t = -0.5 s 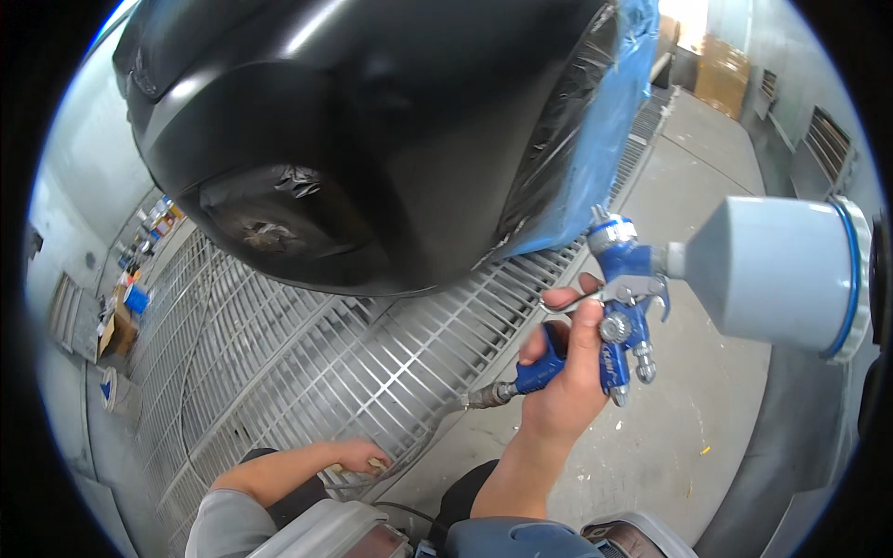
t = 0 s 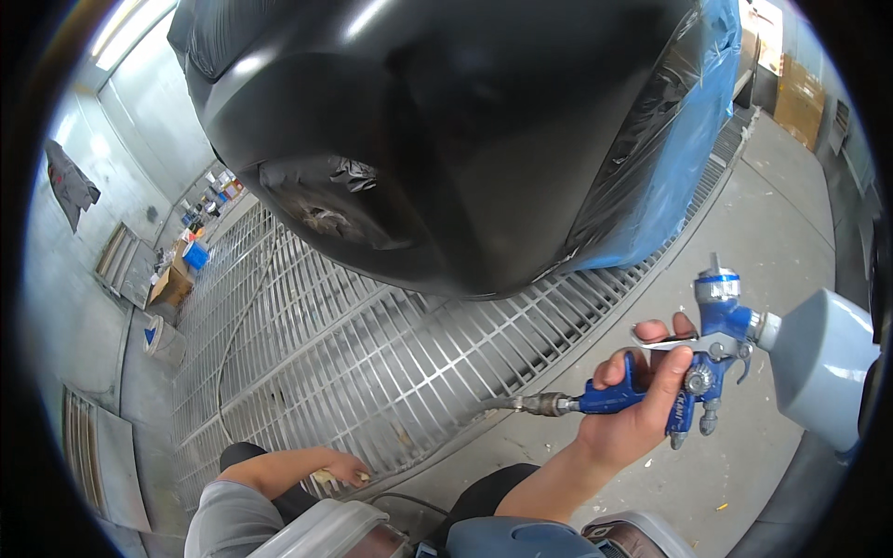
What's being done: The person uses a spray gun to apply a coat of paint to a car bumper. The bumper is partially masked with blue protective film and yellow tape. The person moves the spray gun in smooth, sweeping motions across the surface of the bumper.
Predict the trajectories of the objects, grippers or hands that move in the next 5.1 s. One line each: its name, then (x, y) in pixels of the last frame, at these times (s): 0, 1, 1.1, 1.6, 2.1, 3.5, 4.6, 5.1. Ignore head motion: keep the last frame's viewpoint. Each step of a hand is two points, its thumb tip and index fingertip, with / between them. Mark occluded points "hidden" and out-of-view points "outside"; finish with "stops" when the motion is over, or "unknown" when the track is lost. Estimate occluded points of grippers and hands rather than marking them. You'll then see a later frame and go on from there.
blue spray gun with paint cup: (726, 325) (170, 315) (136, 335) (108, 429) (302, 513) hidden (294, 446) (270, 420)
gray air hose: (444, 446) (375, 464) (376, 471) (382, 518) (348, 505) (339, 495) (337, 504) (333, 495)
crumpled yellow cloth: (326, 480) (266, 440) (273, 446) (298, 473) (275, 458) (260, 454) stops
left hand: (367, 481)/(372, 476) (294, 444)/(298, 446) (300, 448)/(302, 451) (325, 480)/(329, 478) (299, 460)/(301, 462) (280, 449)/(285, 455) stops
right hand: (693, 351)/(684, 317) (188, 363)/(223, 329) (156, 374)/(183, 347) (131, 442)/(153, 441) (284, 501)/(327, 493) unknown

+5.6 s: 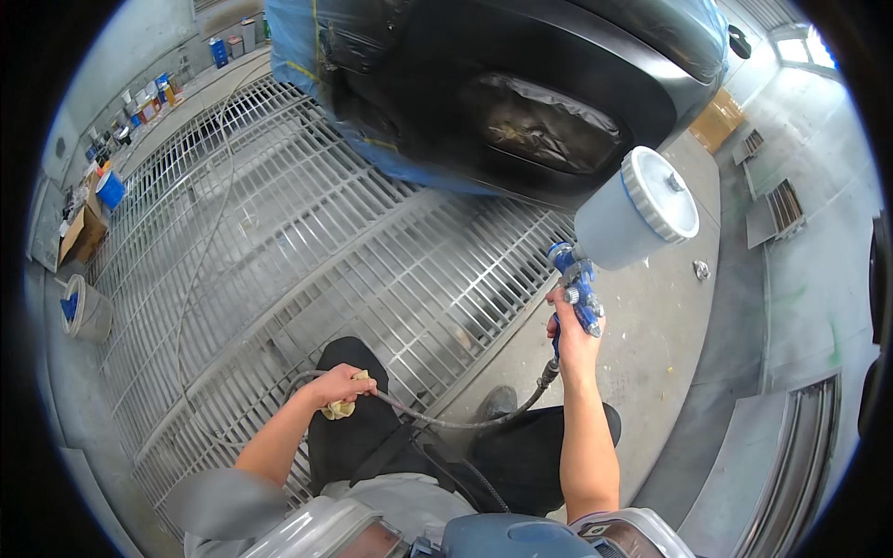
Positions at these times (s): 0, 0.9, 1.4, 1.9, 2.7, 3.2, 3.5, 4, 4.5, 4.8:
blue spray gun with paint cup: (576, 271) (677, 284) (696, 299) (676, 289) (656, 284) (649, 284) (641, 284) (627, 281) (611, 279) (599, 279)
gray air hose: (467, 425) (466, 399) (468, 388) (466, 389) (464, 392) (463, 395) (460, 397) (461, 401) (463, 407) (462, 408)
right hand: (559, 291)/(554, 297) (654, 299)/(653, 289) (676, 313)/(671, 296) (653, 305)/(652, 287) (632, 303)/(635, 287) (624, 305)/(626, 286) (616, 306)/(617, 286) (602, 308)/(608, 290) (590, 307)/(589, 294) (579, 307)/(580, 291)

